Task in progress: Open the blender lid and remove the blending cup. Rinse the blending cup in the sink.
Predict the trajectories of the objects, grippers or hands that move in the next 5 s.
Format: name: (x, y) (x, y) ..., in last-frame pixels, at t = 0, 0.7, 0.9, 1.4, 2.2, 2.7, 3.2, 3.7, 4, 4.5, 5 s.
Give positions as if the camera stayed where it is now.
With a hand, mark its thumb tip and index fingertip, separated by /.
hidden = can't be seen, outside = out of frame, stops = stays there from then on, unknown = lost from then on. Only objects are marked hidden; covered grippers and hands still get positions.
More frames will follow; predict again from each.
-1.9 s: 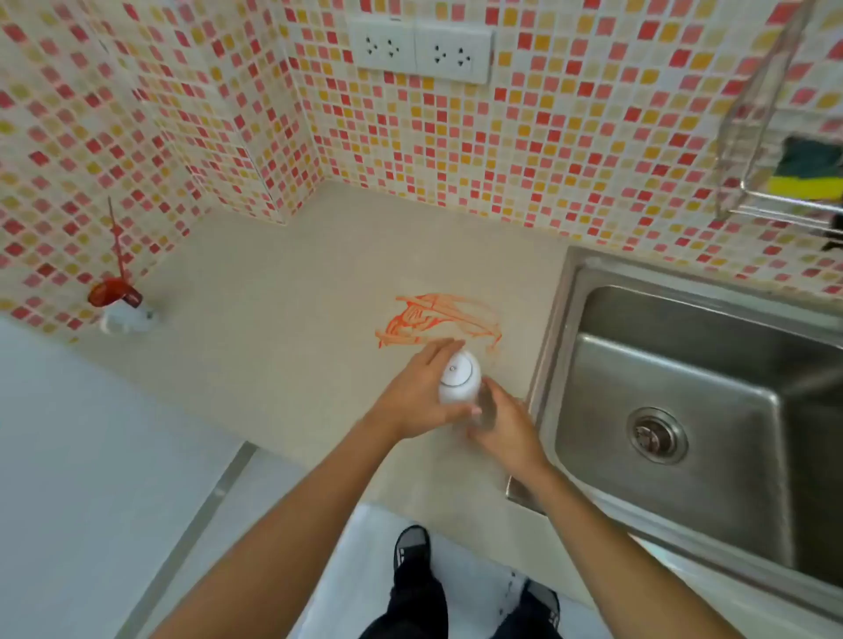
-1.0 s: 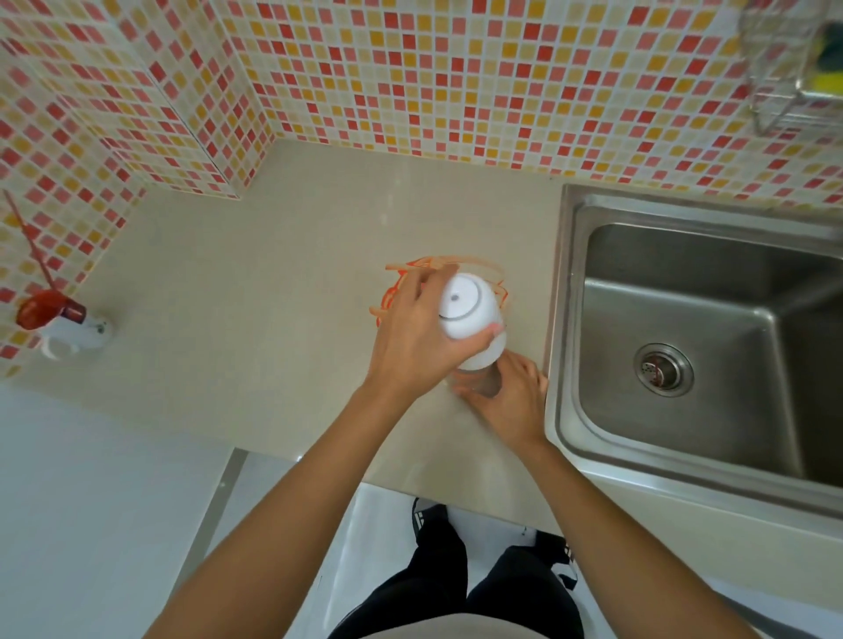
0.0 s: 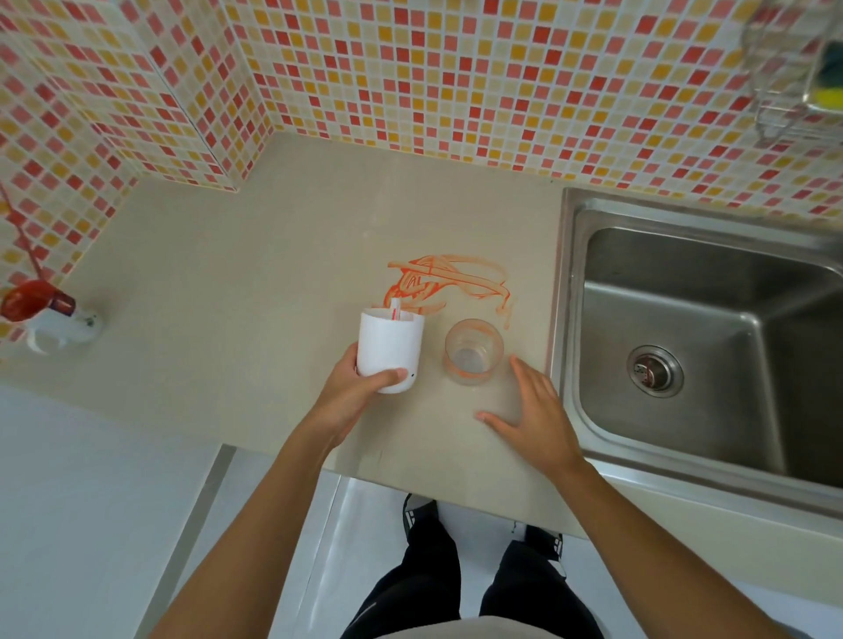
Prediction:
white blender motor lid: (390, 348) (382, 365) stops
clear blending cup: (473, 352) (473, 352) (473, 352) (467, 344) (639, 380) (639, 394) (715, 343) outside outside stops
small white blender blade: (395, 308) (387, 360) stops
left hand: (406, 377)/(385, 344) (409, 411)/(349, 356) (429, 458)/(413, 435) (505, 370)/(444, 333) (652, 413)/(650, 360) (620, 404)/(647, 383) (727, 382)/(713, 331) outside outside outside outside
right hand: (479, 410)/(515, 357) (513, 388)/(517, 360) (538, 392)/(542, 363) (568, 402)/(569, 378) (743, 456)/(749, 431) (738, 456)/(748, 430) (836, 383)/outside outside outside outside outside

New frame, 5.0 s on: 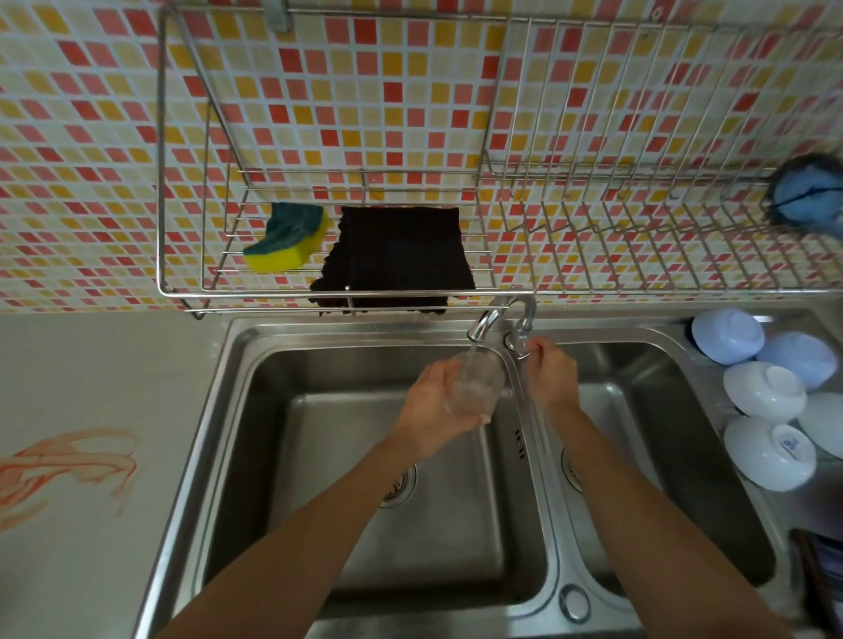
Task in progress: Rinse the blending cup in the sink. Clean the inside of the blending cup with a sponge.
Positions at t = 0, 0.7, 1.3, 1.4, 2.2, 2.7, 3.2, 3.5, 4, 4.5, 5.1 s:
clear blending cup: (474, 382) (446, 392) (427, 402) (424, 413) (371, 504) (352, 505) (299, 460) (255, 420) (219, 402) (240, 437) (328, 449)
yellow and green sponge: (286, 238) (286, 238) (286, 238) (286, 238) (286, 238) (286, 238) (286, 238) (286, 238) (277, 236) (321, 349) (343, 479)
left hand: (488, 420)/(462, 370) (465, 425)/(433, 375) (439, 433)/(411, 384) (434, 445)/(410, 389) (357, 511)/(356, 488) (340, 512)/(340, 493) (316, 499)/(283, 428) (277, 462)/(245, 377) (252, 440)/(204, 362) (260, 476)/(232, 391) (325, 486)/(316, 400)
right hand: (536, 346)/(530, 347) (551, 432)/(543, 427) (538, 489)/(544, 452) (537, 490)/(543, 452) (440, 527)/(455, 486) (440, 528)/(456, 488) (411, 487)/(422, 445) (277, 279)/(272, 242) (248, 247)/(299, 194) (300, 384)/(304, 309) (377, 505)/(341, 472)

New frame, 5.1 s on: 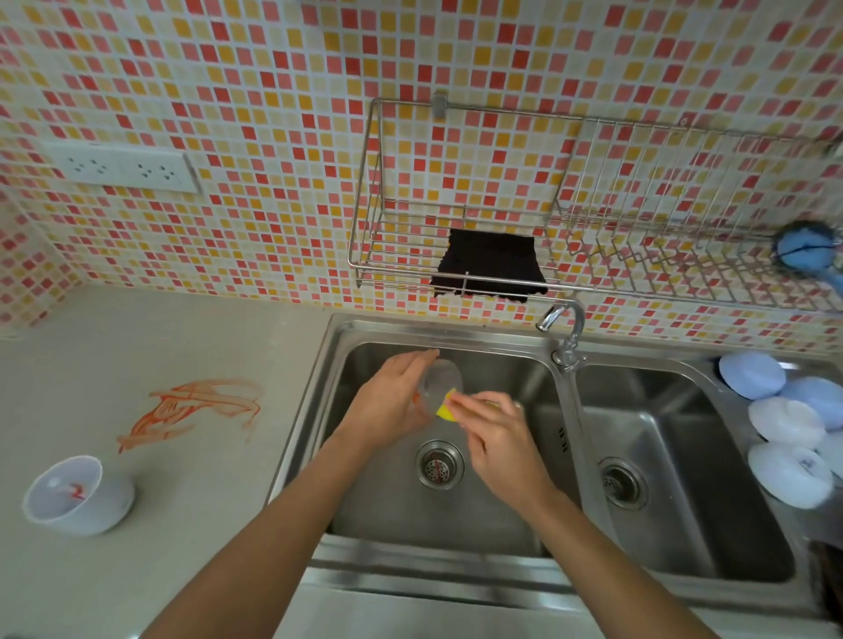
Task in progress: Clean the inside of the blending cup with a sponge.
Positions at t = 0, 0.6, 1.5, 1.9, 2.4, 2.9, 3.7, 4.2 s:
clear blending cup: (437, 385) (444, 409) (410, 379) (415, 395) (409, 393) (422, 374) (420, 383) (414, 376)
yellow and green sponge: (448, 406) (449, 431) (418, 400) (431, 397) (423, 403) (426, 383) stops
left hand: (433, 411)/(432, 350) (442, 434)/(449, 376) (421, 405)/(406, 348) (417, 425)/(423, 365) (415, 426)/(420, 364) (430, 421)/(407, 346) (419, 412)/(425, 357) (418, 411)/(426, 352)
right hand: (472, 425)/(449, 398) (463, 443)/(441, 429) (436, 416)/(418, 397) (457, 424)/(431, 409) (450, 439)/(425, 418) (435, 393)/(431, 391) (449, 411)/(419, 402) (441, 400)/(433, 401)

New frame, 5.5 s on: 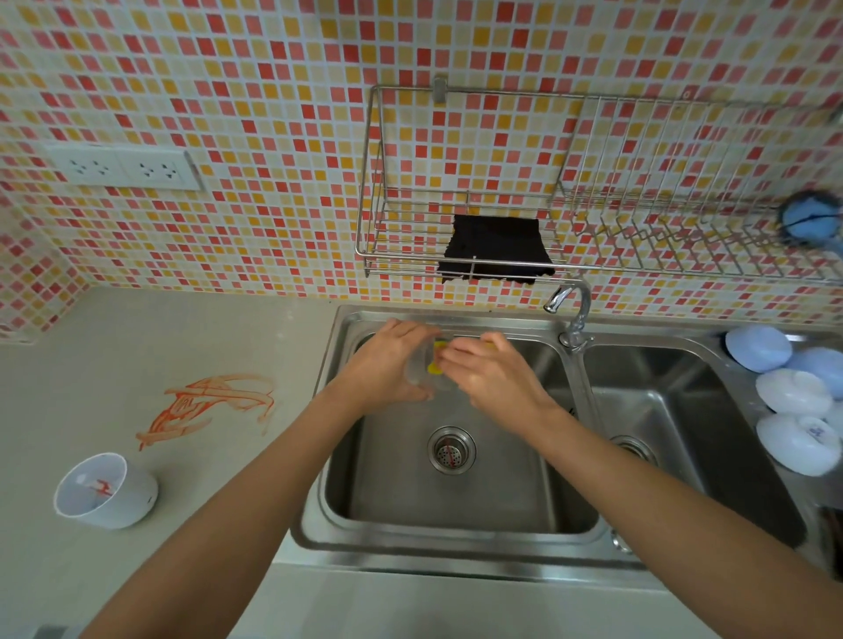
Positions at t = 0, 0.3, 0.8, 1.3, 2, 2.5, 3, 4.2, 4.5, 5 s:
clear blending cup: (428, 365) (421, 367) (421, 361) (423, 366) (425, 375) (427, 363) (421, 354) (410, 355) (397, 367) (389, 370)
yellow and green sponge: (439, 357) (432, 378) (430, 371) (434, 358) (437, 383) (438, 361) (435, 364) (420, 373) (443, 368) (459, 385)
left hand: (435, 396)/(440, 331) (424, 401)/(434, 334) (436, 399)/(416, 332) (431, 399)/(434, 338) (433, 407)/(437, 347) (435, 400)/(440, 337) (429, 385)/(426, 322) (406, 384)/(410, 331) (395, 391)/(399, 337) (388, 393)/(392, 338)
right hand: (467, 375)/(444, 367) (456, 396)/(436, 387) (441, 375)/(436, 380) (459, 360)/(444, 360) (465, 400)/(438, 399) (468, 383)/(444, 375) (449, 372)/(443, 377) (436, 386)/(417, 376) (455, 379)/(445, 367) (463, 374)/(461, 375)

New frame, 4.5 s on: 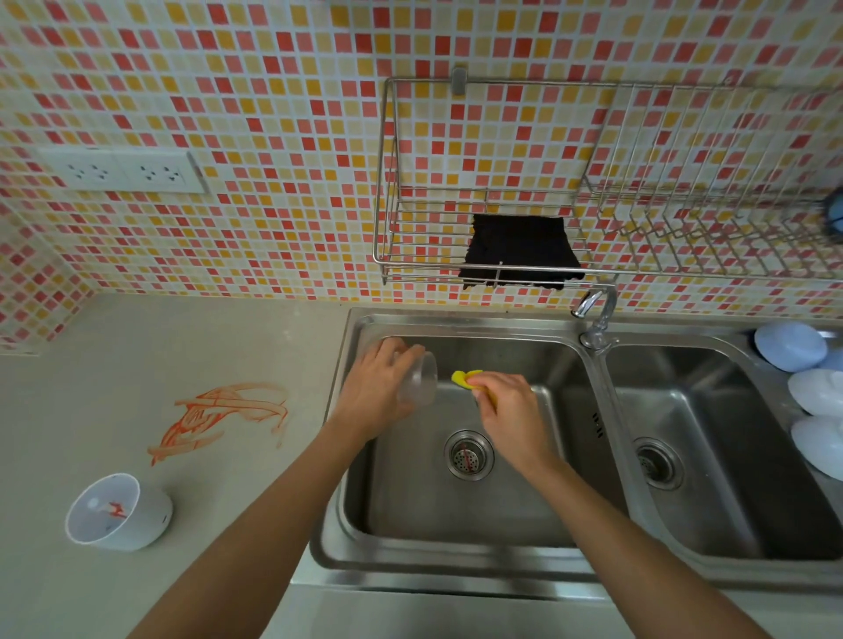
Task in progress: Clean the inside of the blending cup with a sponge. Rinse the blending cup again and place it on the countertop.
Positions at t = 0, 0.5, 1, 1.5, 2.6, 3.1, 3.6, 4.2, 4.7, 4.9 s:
clear blending cup: (418, 378) (409, 381) (399, 364) (402, 352) (536, 357) (574, 348) (569, 346) (556, 353) (571, 363) (563, 362)
yellow and green sponge: (466, 379) (483, 396) (472, 286) (427, 227) (439, 239) stops
left hand: (416, 404)/(419, 347) (409, 406)/(411, 348) (417, 392)/(394, 330) (420, 377)/(398, 318) (554, 384)/(529, 336) (589, 379)/(566, 324) (589, 370)/(564, 330) (577, 371)/(544, 332) (590, 386)/(565, 347) (584, 385)/(552, 344)
right hand: (480, 391)/(468, 378) (488, 385)/(485, 386) (475, 269)/(456, 264) (442, 214)/(438, 223) (615, 338)/(608, 331) (601, 350)/(581, 338) (590, 342)/(586, 345) (590, 343)/(585, 342) (604, 339)/(599, 340) (615, 339)/(608, 338)

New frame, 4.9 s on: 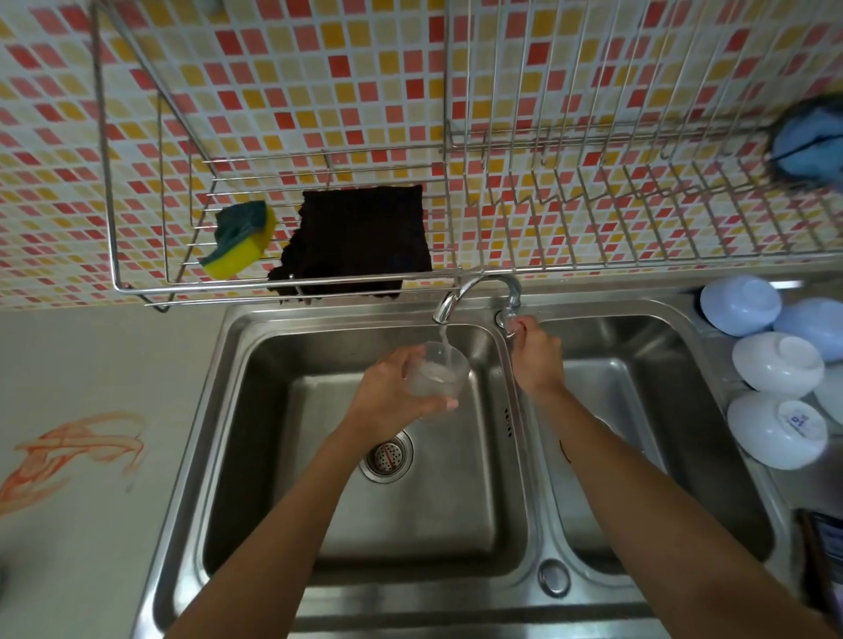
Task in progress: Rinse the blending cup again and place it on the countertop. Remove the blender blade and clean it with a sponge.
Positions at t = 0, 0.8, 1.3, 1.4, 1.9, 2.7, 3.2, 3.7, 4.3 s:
clear blending cup: (436, 373) (424, 386) (374, 486) (372, 503) (364, 518) (347, 496) (99, 565) (69, 548) (50, 556)
left hand: (456, 404)/(429, 348) (448, 418)/(412, 357) (391, 527)/(368, 456) (385, 538)/(368, 473) (350, 552)/(368, 492) (350, 531)/(338, 472) (136, 569)/(66, 548) (93, 571)/(32, 529) outside
right hand: (519, 325)/(516, 322) (502, 421)/(504, 397) (447, 550)/(461, 510) (447, 548)/(462, 508) (448, 553)/(463, 519) (446, 555)/(459, 520) (331, 535)/(339, 506) (180, 545)/(193, 511) outside

